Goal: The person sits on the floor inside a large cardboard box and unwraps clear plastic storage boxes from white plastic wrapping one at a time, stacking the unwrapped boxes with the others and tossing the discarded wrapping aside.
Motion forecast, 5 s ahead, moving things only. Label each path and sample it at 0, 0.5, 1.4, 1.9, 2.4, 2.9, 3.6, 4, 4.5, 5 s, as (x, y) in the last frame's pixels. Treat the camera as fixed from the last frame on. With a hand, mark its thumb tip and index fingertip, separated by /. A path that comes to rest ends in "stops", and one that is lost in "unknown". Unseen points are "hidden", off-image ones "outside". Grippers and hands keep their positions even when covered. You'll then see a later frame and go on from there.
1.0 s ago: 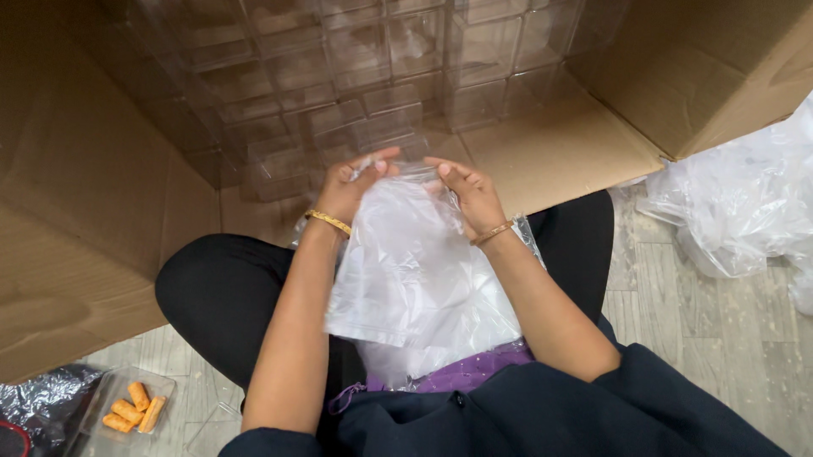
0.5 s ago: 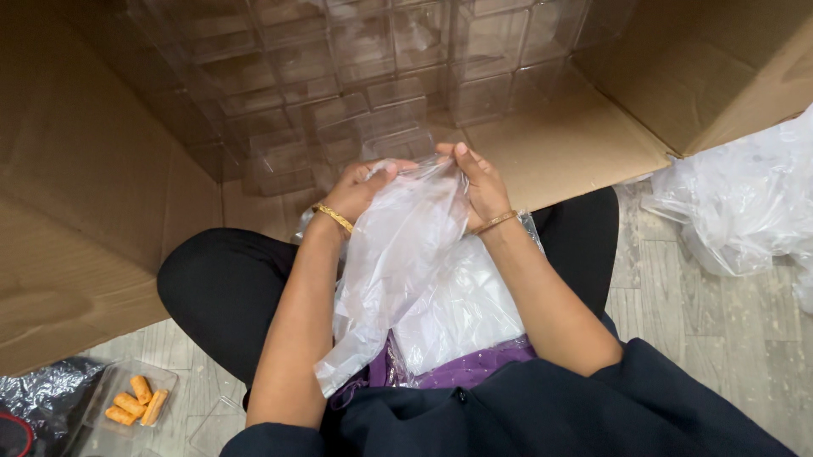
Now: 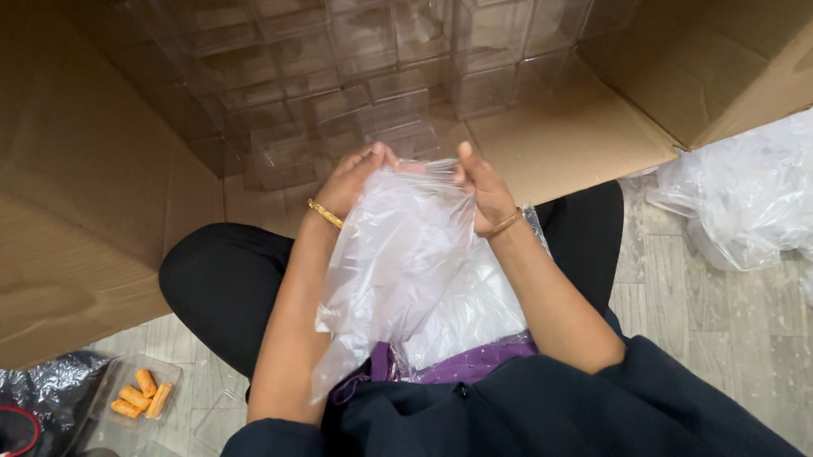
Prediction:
bunch of translucent white plastic bags: (387, 260) (384, 264) (387, 266) (396, 265) (406, 247) (409, 240) (395, 255) (389, 241) (378, 237) (380, 245)
translucent white plastic bag: (394, 248) (394, 233) (412, 223) (419, 229) (760, 168) (740, 205) hidden hidden hidden hidden
translucent white plastic bag: hidden hidden hidden hidden hidden hidden (409, 223) (398, 215) (397, 192) (399, 156)
left hand: (381, 150)/(395, 167) (366, 162)/(355, 156) (397, 166)/(401, 164) (408, 148)/(409, 143) (411, 159)/(407, 148) (397, 144)/(409, 142) (382, 143)/(390, 158) (381, 160)/(386, 159) (373, 144)/(363, 149) (373, 141)/(370, 125)
right hand: (468, 145)/(464, 176) (453, 150)/(443, 134) (465, 167)/(465, 157) (440, 182)/(423, 190) outside (554, 152)/(559, 126) (458, 160)/(453, 169) (494, 112)/(477, 129) (437, 114)/(430, 108) (442, 130)/(434, 125)

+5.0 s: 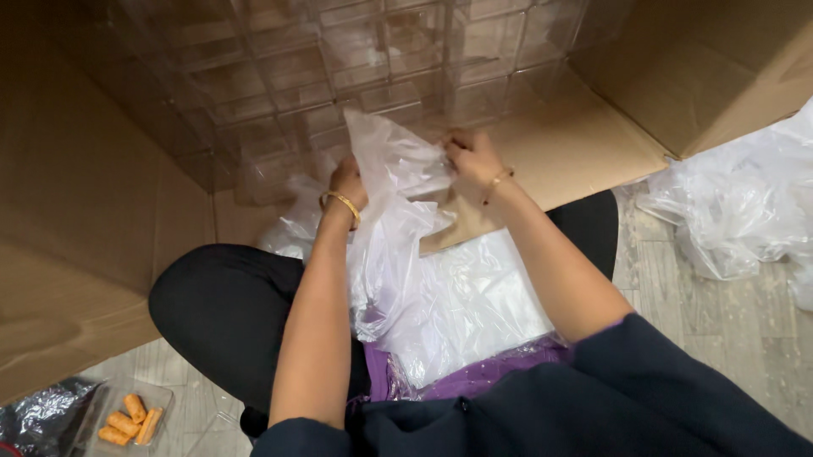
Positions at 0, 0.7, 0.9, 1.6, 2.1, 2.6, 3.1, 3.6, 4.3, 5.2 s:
bunch of translucent white plastic bags: (379, 260) (372, 271) (402, 245) (405, 244) (410, 242) (408, 244) (380, 231) (381, 214) (388, 234) (425, 224)
translucent white plastic bag: (396, 171) (405, 248) (534, 203) (706, 206) (712, 216) stops
translucent white plastic bag: hidden hidden hidden hidden hidden (428, 214) (433, 177) (435, 170) (463, 177) (687, 161)
left hand: (369, 155)/(366, 139) (408, 165)/(406, 160) (400, 165)/(397, 156) (401, 168)/(403, 163) (405, 160)/(413, 162) (409, 168)/(417, 172) (383, 129)/(374, 135) (372, 141)/(371, 109) (396, 160)/(402, 154) (418, 149)/(415, 135)
right hand: (439, 144)/(431, 139) (430, 207)/(407, 219) (579, 187)/(562, 178) (713, 231)/(701, 232) (552, 175)/(558, 157) (451, 172)/(445, 166) (460, 107)/(455, 107) (417, 129)/(415, 118) (452, 143)/(448, 142) (718, 190)/(706, 174)

